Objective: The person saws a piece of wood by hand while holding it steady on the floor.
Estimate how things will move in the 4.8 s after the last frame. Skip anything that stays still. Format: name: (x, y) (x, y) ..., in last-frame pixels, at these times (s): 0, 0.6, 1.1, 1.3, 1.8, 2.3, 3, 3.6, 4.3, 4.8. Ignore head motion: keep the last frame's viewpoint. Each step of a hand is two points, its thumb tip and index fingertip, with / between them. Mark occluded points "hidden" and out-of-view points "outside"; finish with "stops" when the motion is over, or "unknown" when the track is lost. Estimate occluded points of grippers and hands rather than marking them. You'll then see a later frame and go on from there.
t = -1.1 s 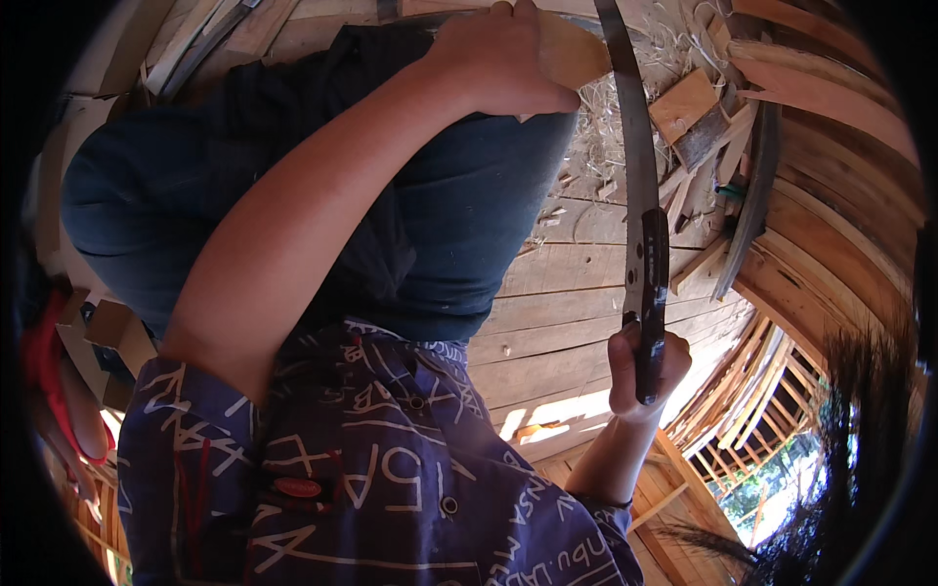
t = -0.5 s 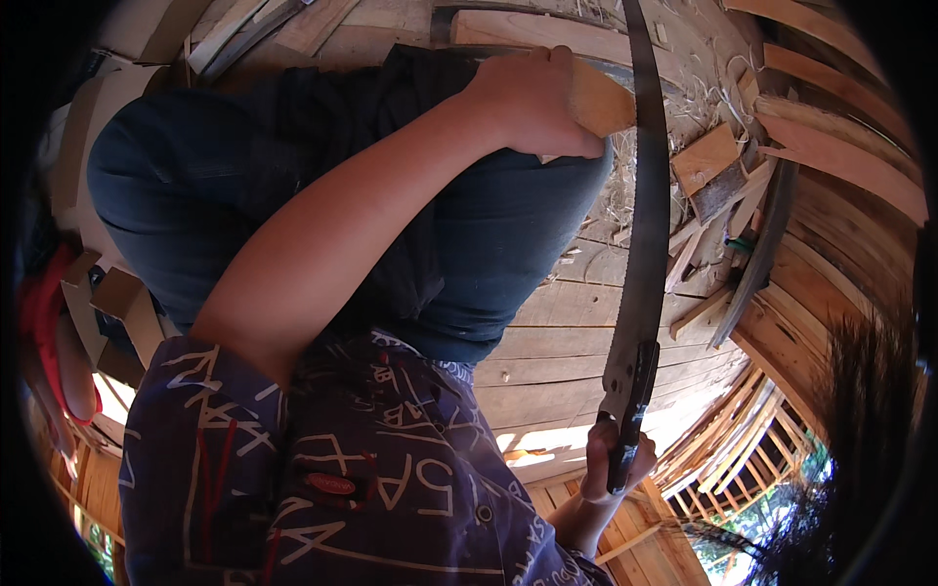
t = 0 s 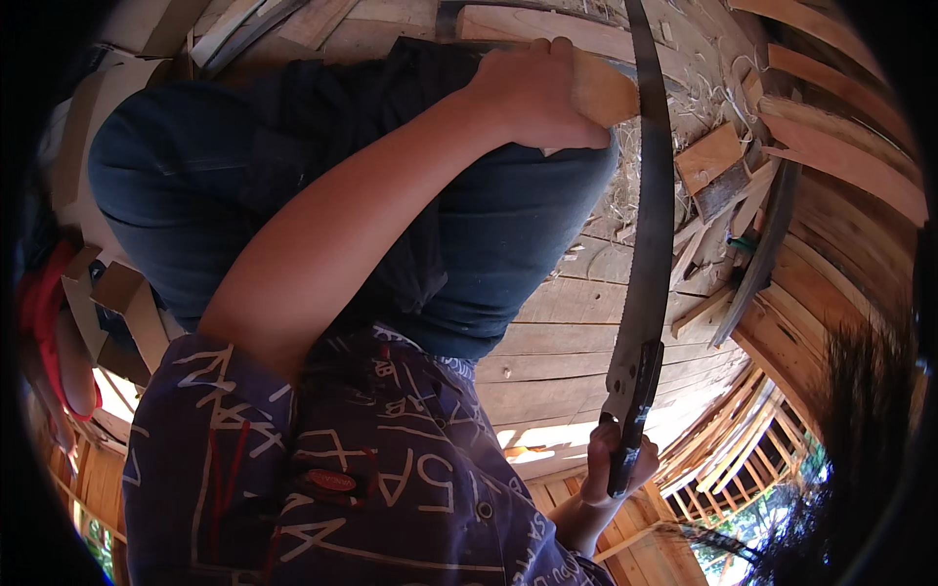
hand saw with dark blade: (654, 227) (675, 226) (661, 222) (641, 211) (643, 211) (665, 184) (646, 197) (661, 213) (664, 257) (655, 225)
pointed wooden block: (592, 91) (589, 87) (597, 107) (590, 107) (581, 108) (592, 130) (586, 125) (588, 116) (589, 108) (589, 106)
left hand: (584, 136)/(556, 58) (580, 132)/(546, 52) (569, 146)/(564, 45) (575, 153)/(566, 48) (570, 149)/(551, 49) (569, 169)/(571, 63) (571, 163)/(565, 63) (583, 162)/(559, 58) (590, 150)/(555, 51) (596, 145)/(553, 46)
right hand: (593, 436)/(602, 444) (629, 426)/(622, 427) (614, 401)/(611, 408) (605, 401)/(601, 413) (603, 403)/(602, 401) (610, 351)/(603, 347) (578, 361)/(584, 365) (639, 352)/(627, 373) (622, 435)/(621, 430) (601, 394)/(606, 401)

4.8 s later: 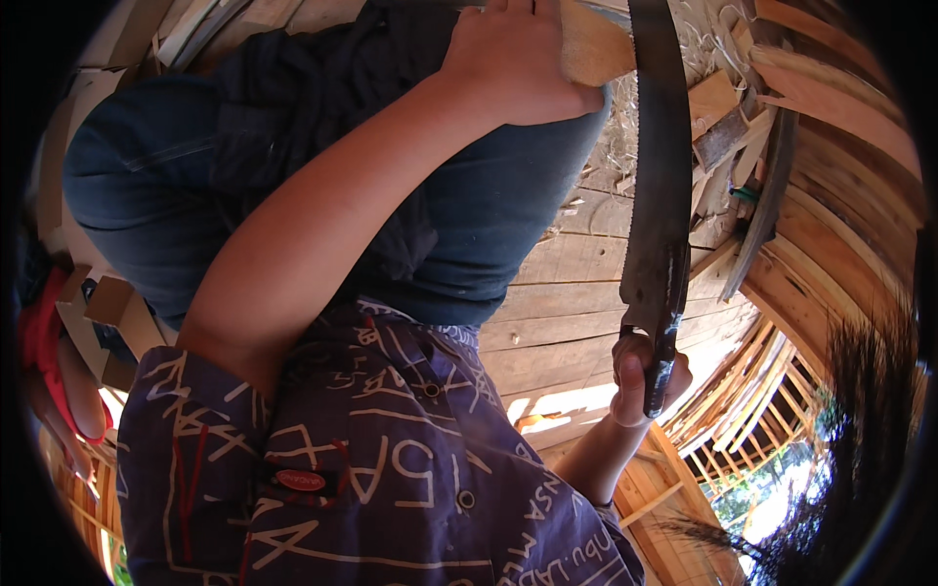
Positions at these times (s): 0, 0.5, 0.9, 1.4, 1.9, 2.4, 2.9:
hand saw with dark blade: (663, 168) (661, 186) (676, 217) (699, 209) (708, 209) (670, 200) (650, 190)
pointed wooden block: (580, 47) (571, 42) (578, 43) (580, 11) (572, 158) (549, 125) (545, 110)
left hand: (592, 85)/outside (580, 82)/outside (587, 80)/outside (582, 36)/outside (515, 147)/(543, 147) (509, 172)/(550, 64) (509, 158)/(554, 49)
right hand: (620, 352)/(625, 361) (628, 398)/(630, 391) (633, 427)/(629, 429) (643, 446)/(637, 443) (640, 420)/(643, 418) (627, 378)/(627, 404) (619, 394)/(603, 384)

